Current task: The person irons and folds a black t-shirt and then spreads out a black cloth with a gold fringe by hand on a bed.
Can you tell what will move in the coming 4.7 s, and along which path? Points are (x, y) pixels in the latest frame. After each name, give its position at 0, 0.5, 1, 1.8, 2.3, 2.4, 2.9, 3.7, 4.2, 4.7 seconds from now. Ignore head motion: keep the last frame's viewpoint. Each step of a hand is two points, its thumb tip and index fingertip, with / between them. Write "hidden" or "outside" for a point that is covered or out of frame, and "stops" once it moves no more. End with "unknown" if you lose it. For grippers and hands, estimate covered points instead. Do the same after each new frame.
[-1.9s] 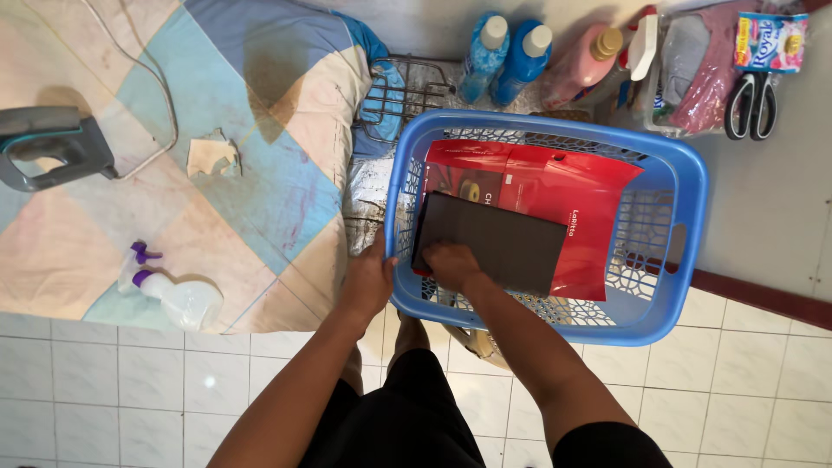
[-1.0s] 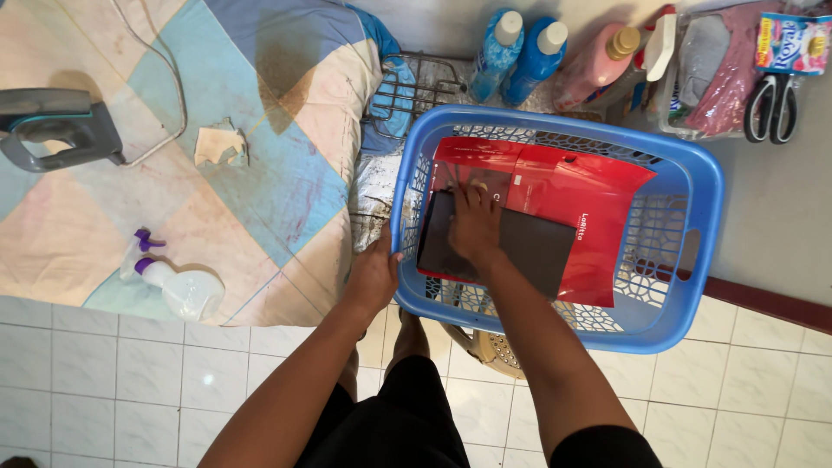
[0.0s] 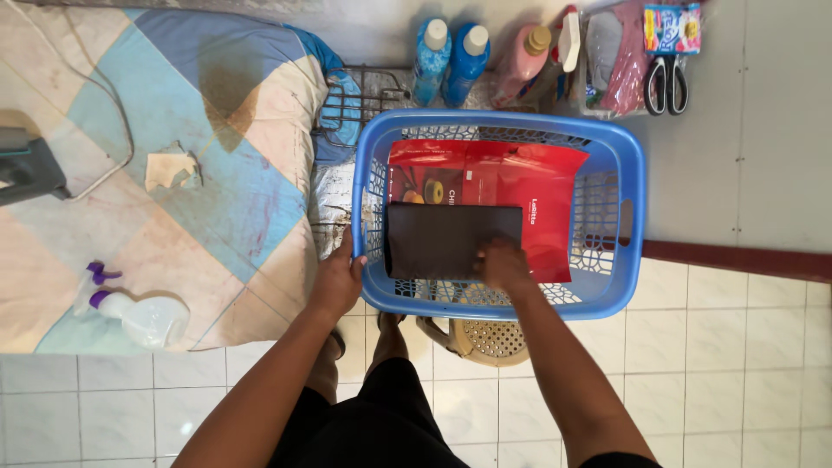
folded dark cloth: (454, 242) (381, 273) stops
left hand: (365, 256)/(348, 222) (299, 351)/(298, 320) outside outside outside outside outside outside outside outside
right hand: (475, 271)/(482, 256) (381, 254)/(390, 264) (39, 430)/(25, 430) outside (14, 345)/(20, 336) (19, 339)/(11, 321) outside unknown

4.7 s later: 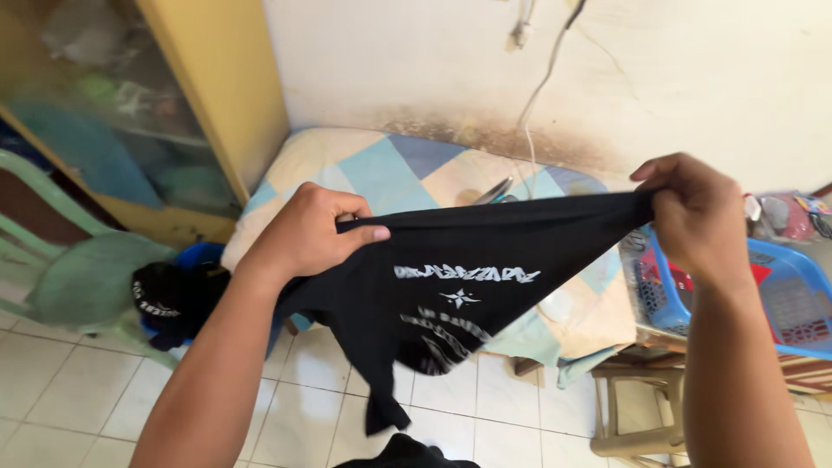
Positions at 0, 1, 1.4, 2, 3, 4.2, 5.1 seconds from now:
black t-shirt with white logos: (449, 279) (499, 317) (474, 257) (457, 244) (439, 239) (395, 295) (360, 198)
left hand: (384, 237)/(365, 228) (490, 184)/(488, 179) (313, 95)/(318, 76) (264, 142)/(260, 135) (252, 151)/(275, 150) (227, 246)/(242, 240) (270, 115)/(272, 123)
right hand: (671, 195)/(643, 182) (531, 256)/(535, 238) (675, 269)/(672, 251) (699, 225)/(689, 200) (660, 190)/(655, 178) (632, 294)/(620, 283) (478, 144)/(477, 149)

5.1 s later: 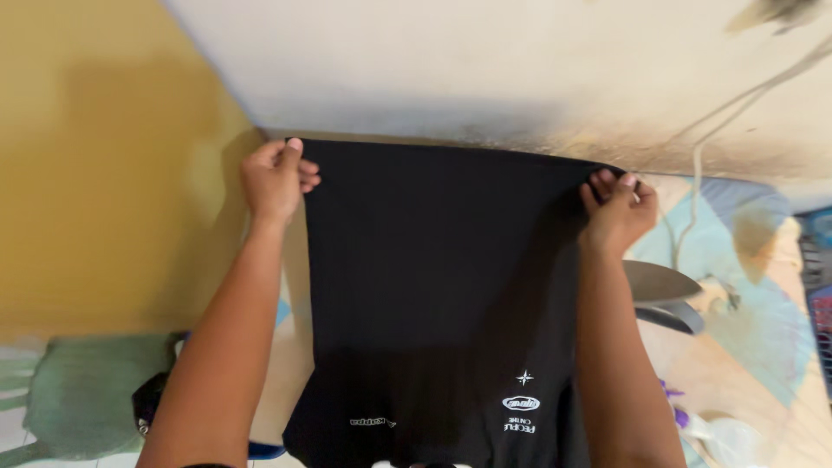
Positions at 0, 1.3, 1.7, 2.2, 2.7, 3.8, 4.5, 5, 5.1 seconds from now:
black t-shirt with white logos: (442, 299) (459, 316) (451, 304) (453, 314) (444, 320) (417, 304) (440, 317) (464, 324) (468, 326)
grey clothes iron: (660, 296) (660, 296) (660, 296) (660, 296) (660, 296) outside (823, 404) stops
clear spray bottle with purple nozzle: (712, 433) (712, 433) (712, 433) (712, 433) (712, 433) (712, 433) outside outside outside
left hand: (297, 139)/(301, 146) (307, 357)/(283, 340) (277, 356)/(249, 352) (273, 361)/(271, 347) (294, 397)/(272, 411) (349, 445)/(338, 444) (358, 453)/(343, 449) (365, 455)/(360, 448) (370, 458)/(365, 449)
right hand: (632, 174)/(628, 179) (558, 439)/(564, 414) (611, 429)/(630, 420) (595, 434)/(588, 432) (630, 443)/(644, 433) (827, 421)/(829, 421) outside (613, 424)/(624, 422) (635, 423)/(645, 421)

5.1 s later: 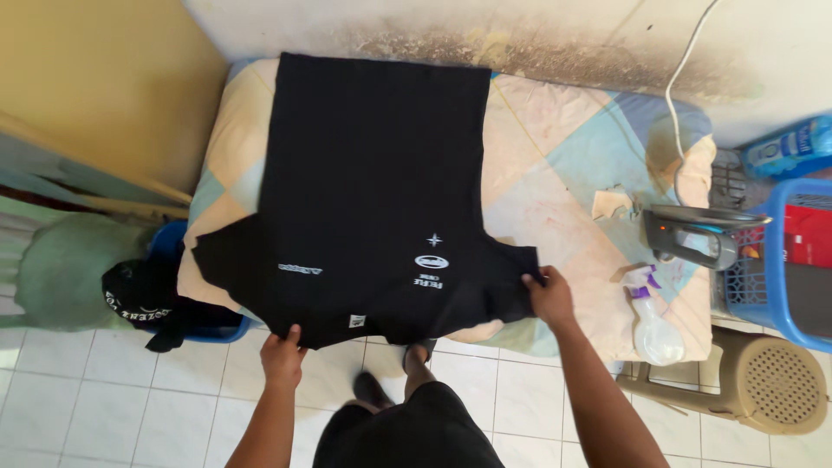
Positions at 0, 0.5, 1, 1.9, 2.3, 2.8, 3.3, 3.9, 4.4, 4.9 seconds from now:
black t-shirt with white logos: (374, 208) (410, 242) (407, 231) (417, 184) (422, 187) (420, 178) (420, 190) (388, 197) (378, 201) (371, 204)
left hand: (295, 327)/(294, 322) (334, 366)/(325, 363) (315, 173)/(289, 172) (306, 76)/(304, 81) (324, 66)/(324, 75) (338, 79)/(319, 62) (305, 282)/(283, 282) (304, 278)/(291, 270) (291, 280)/(288, 274) (276, 286)/(272, 285)
right hand: (525, 276)/(537, 275) (577, 318)/(597, 310) (510, 168)/(529, 157) (559, 86)/(561, 92) (558, 83)/(554, 91) (523, 101)/(547, 73) (384, 303)/(373, 279) (291, 257)/(266, 257) (303, 249)/(291, 254) (297, 260)/(291, 251)

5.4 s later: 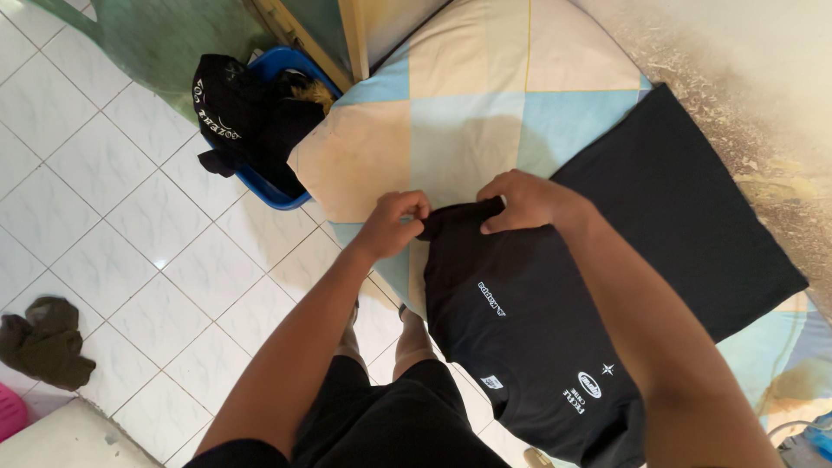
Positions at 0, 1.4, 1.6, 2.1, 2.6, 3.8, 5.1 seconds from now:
black t-shirt with white logos: (611, 273) (618, 260) (613, 261) (629, 263) (626, 228) (720, 285) (723, 328)
left hand: (421, 223)/(422, 218) (415, 180)/(407, 169) (411, 178)/(402, 158) (429, 201)/(396, 173) (451, 219)/(420, 195) (637, 376)/(664, 358) (647, 364)/(653, 359)
right hand: (485, 229)/(479, 207) (494, 178)/(490, 159) (493, 176)/(489, 165) (522, 190)/(528, 185) (559, 354)/(567, 360) (616, 406)/(615, 414) (632, 426)/(642, 420)

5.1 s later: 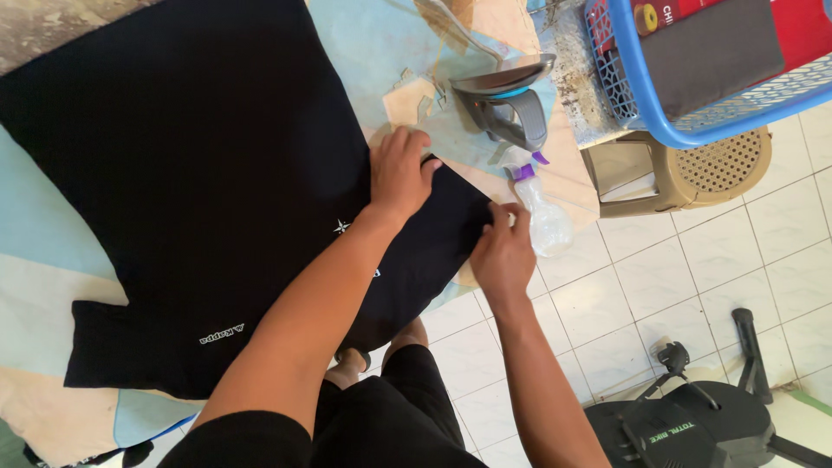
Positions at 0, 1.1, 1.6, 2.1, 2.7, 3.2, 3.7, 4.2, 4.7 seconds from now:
black t-shirt with white logos: (227, 195) (94, 266) stops
clear spray bottle with purple nozzle: (538, 208) (500, 277) (176, 385) (158, 352) (252, 255) (380, 277) (215, 314) (215, 85) (472, 207)
left hand: (436, 162)/(426, 155) (129, 373)/(90, 383) (133, 330)/(137, 335) (118, 325)/(126, 321) (76, 375)/(48, 384) (96, 375)/(76, 368) (78, 380)/(64, 373) (99, 366)/(89, 358) (169, 311)/(160, 302)
right hand: (489, 230)/(487, 213) (479, 256)/(480, 218) (161, 404)/(143, 379) (121, 372)/(136, 347) (207, 269)/(229, 247) (340, 273)/(369, 271) (180, 328)/(206, 305) (158, 93)/(211, 84) (462, 210)/(472, 176)

